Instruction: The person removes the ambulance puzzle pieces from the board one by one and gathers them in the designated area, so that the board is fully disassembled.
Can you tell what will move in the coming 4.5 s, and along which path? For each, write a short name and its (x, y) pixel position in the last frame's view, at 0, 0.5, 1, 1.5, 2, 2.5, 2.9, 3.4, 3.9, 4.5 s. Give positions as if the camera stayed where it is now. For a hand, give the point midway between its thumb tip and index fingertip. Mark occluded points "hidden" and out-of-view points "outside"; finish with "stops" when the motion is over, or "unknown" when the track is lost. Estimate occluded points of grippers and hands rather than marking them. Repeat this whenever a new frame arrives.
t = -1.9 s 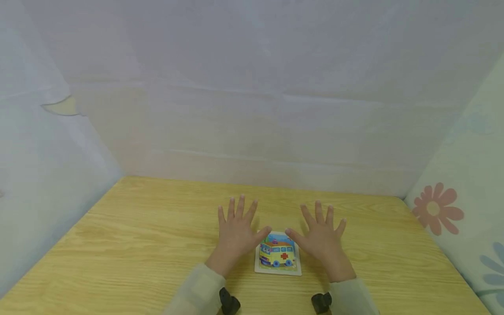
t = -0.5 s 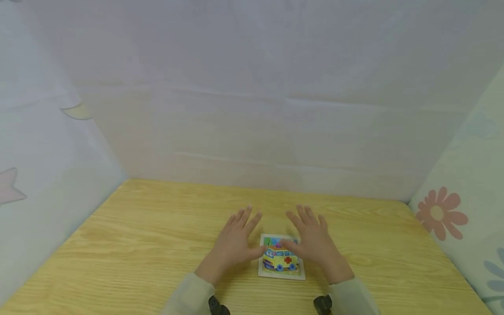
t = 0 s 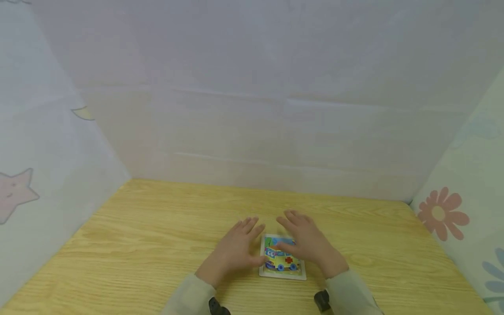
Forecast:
left hand: (260, 242) (258, 250) (257, 252) stops
right hand: (270, 232) (264, 238) (261, 243) (259, 247) (259, 249) (259, 246) (259, 246) (260, 244) (261, 244) (261, 236)

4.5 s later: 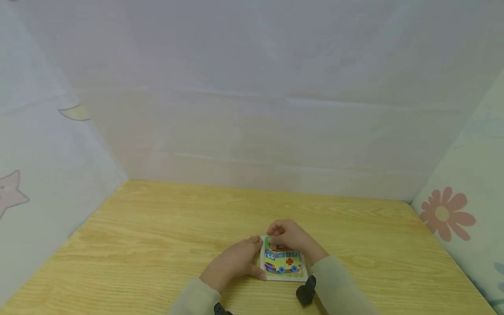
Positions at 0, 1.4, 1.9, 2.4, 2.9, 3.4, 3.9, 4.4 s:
puzzle piece with green tree: (269, 242) (302, 238) (310, 240) stops
right hand: (261, 238) (295, 231) (302, 234) (300, 236) (300, 231) (295, 226) (284, 230) (274, 239)

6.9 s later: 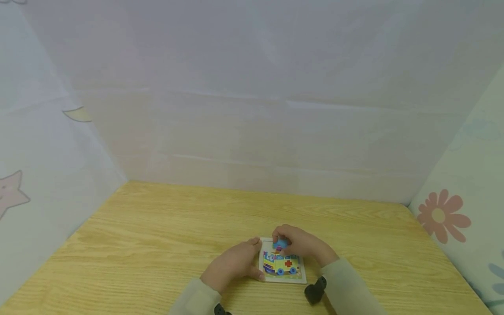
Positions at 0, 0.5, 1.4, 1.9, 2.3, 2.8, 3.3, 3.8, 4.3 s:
blue puzzle piece with red siren: (281, 245) (283, 242) (298, 229) (314, 233) (323, 238) (323, 241) stops
right hand: (271, 248) (273, 245) (289, 227) (308, 231) (317, 234) (317, 237) (319, 239) (319, 239) (321, 235)

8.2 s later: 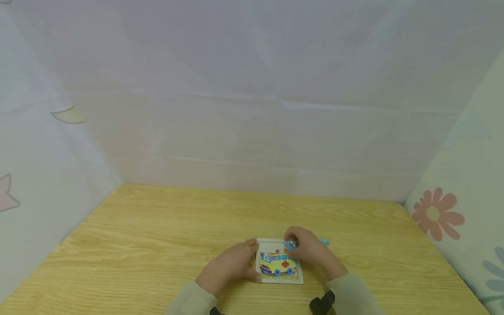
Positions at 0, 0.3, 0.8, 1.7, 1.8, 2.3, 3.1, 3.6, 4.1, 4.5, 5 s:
blue sky corner puzzle piece: (291, 245) (291, 245) (296, 238) (323, 232) (327, 232) (335, 237) (337, 242) stops
right hand: (279, 248) (279, 246) (287, 237) (317, 227) (321, 227) (329, 232) (331, 238) (332, 234) (331, 225) (317, 223) (298, 227)

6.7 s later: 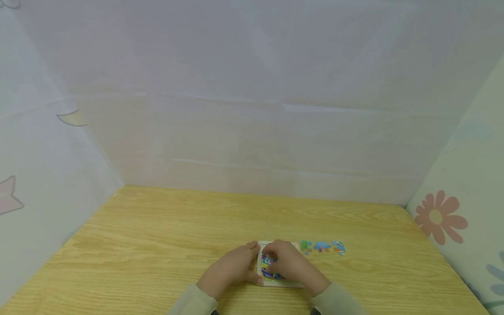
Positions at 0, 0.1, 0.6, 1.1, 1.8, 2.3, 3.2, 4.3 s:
puzzle piece with ambulance windshield: (267, 260) (267, 260) (267, 260) (267, 260) (268, 259) (267, 258) (290, 251) (307, 258)
right hand: (257, 264) (258, 264) (259, 263) (259, 263) (258, 262) (261, 253) (285, 245) (303, 256)

